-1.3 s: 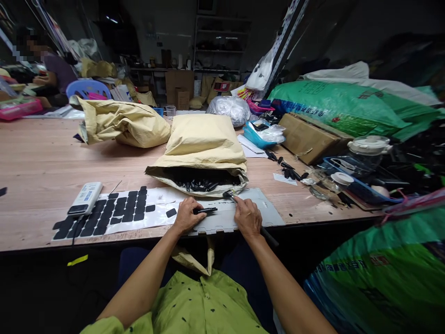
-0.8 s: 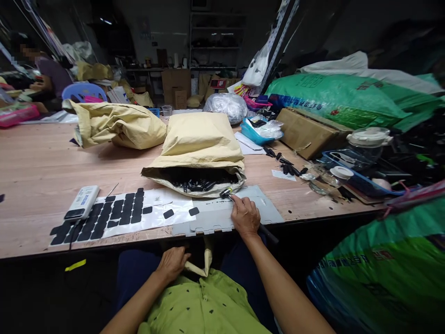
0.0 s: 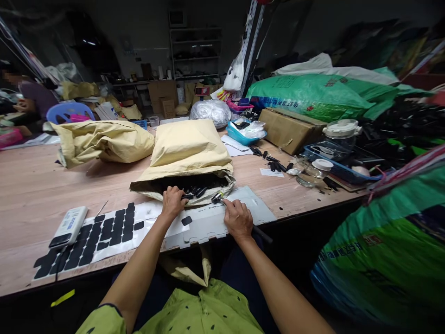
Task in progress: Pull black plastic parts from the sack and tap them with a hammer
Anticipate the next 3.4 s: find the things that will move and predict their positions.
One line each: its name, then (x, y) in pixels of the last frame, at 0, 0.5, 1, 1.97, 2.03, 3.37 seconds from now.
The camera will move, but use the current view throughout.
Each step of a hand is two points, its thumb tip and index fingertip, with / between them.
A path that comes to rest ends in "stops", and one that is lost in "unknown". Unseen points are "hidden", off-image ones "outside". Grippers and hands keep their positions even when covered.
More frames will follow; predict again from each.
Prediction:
small hammer with black handle: (227, 205) (227, 206) (206, 223) (211, 220) (215, 214) (221, 206)
black plastic part: (185, 196) (192, 219) (193, 218) (194, 219) (194, 219) hidden
left hand: (186, 199)/(185, 196) (194, 221)/(193, 217) stops
right hand: (228, 207)/(224, 200) (229, 207)/(224, 200) (209, 224)/(202, 215) (214, 221)/(207, 211) (217, 216)/(210, 206) (221, 208)/(217, 200)

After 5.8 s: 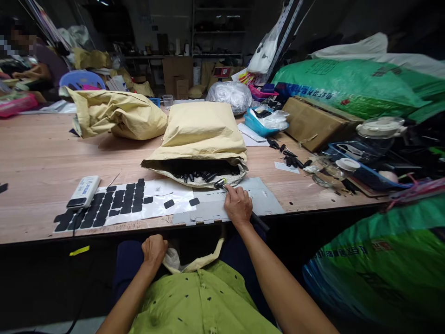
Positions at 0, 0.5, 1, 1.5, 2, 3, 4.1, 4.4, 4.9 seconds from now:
small hammer with black handle: (229, 192) (229, 191) (229, 192) (229, 193) (223, 200) (228, 195) (234, 194) stops
black plastic part: hidden hidden (189, 173) (201, 201) (201, 200) (202, 201) hidden hidden hidden
right hand: (230, 193)/(226, 186) (230, 193)/(226, 186) (230, 194)/(226, 186) (229, 194)/(226, 186) (223, 201)/(218, 192) (230, 197)/(224, 188) (234, 195)/(232, 188) stops

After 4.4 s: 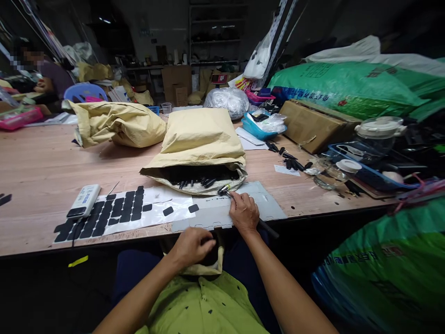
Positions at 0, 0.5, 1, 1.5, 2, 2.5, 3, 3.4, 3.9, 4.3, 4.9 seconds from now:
small hammer with black handle: (234, 198) (234, 197) (233, 198) (233, 198) (216, 212) (214, 214) (225, 202) stops
black plastic part: hidden hidden (198, 190) (199, 207) (201, 207) (200, 208) (200, 207) (199, 207) hidden hidden hidden
left hand: (212, 239)/(213, 242) (195, 179)/(192, 180) (196, 197)/(196, 194) (198, 210)/(198, 205) (200, 212)/(200, 207) (200, 213)/(200, 207) (200, 212)/(201, 206) (200, 209)/(202, 207) (190, 253)/(191, 249) (208, 236)/(208, 241) (182, 184)/(180, 184)
right hand: (234, 200)/(231, 193) (234, 199)/(231, 193) (234, 200)/(231, 193) (235, 199)/(231, 193) (217, 212)/(211, 204) (216, 214)/(208, 206) (227, 204)/(222, 196) (230, 202)/(226, 196) stops

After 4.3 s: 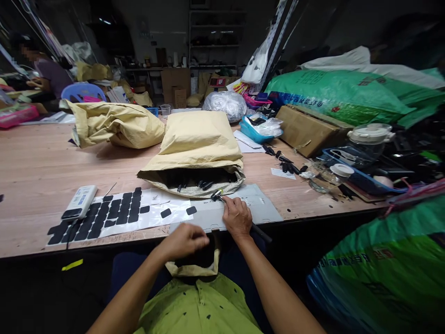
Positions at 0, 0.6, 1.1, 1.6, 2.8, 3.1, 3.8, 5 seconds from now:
black plastic part: hidden (178, 185) (198, 208) (198, 209) (199, 209) (197, 207) (184, 249) hidden
left hand: (206, 239)/(206, 244) (180, 186)/(178, 186) (199, 211)/(196, 208) (200, 212)/(198, 207) (200, 210)/(199, 208) (197, 204)/(198, 211) (187, 258)/(187, 252) (199, 210)/(197, 207)

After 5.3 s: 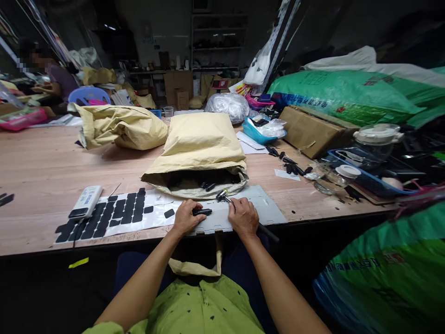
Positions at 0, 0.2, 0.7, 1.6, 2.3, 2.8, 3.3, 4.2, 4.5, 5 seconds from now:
small hammer with black handle: (232, 204) (232, 203) (217, 216) (219, 219) (233, 200) stops
black plastic part: (202, 212) (202, 213) (201, 213) (202, 212) (203, 215) (214, 244) hidden hidden hidden hidden
left hand: (203, 215)/(202, 209) (203, 215)/(202, 211) (202, 214)/(204, 210) (205, 214)/(205, 209) (204, 217)/(204, 209) (213, 245)/(214, 240) (200, 261)/(202, 257) (176, 183)/(175, 178) (200, 210)/(204, 199) (203, 211)/(204, 207)
right hand: (232, 204)/(231, 199) (233, 204)/(230, 199) (218, 218)/(213, 208) (221, 220)/(215, 210) (233, 200)/(231, 195) stops

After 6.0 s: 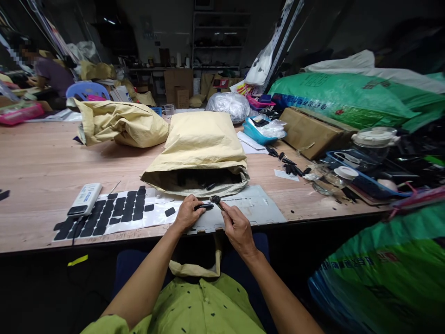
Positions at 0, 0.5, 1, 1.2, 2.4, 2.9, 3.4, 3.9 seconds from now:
small hammer with black handle: (224, 211) (236, 202) (237, 200) (237, 200) (237, 201) (236, 200) (236, 200) (213, 214)
black plastic part: (204, 207) (205, 208) (205, 204) (216, 249) hidden hidden hidden hidden
left hand: (204, 208)/(206, 205) (204, 210)/(206, 205) (205, 206)/(206, 207) (211, 248)/(212, 248) unknown
right hand: (224, 213)/(218, 202) (237, 201)/(232, 194) (236, 201)/(233, 194) (236, 201)/(232, 194) (236, 201)/(234, 194) (236, 201)/(234, 195) (236, 201)/(231, 192) (216, 213)/(208, 203)

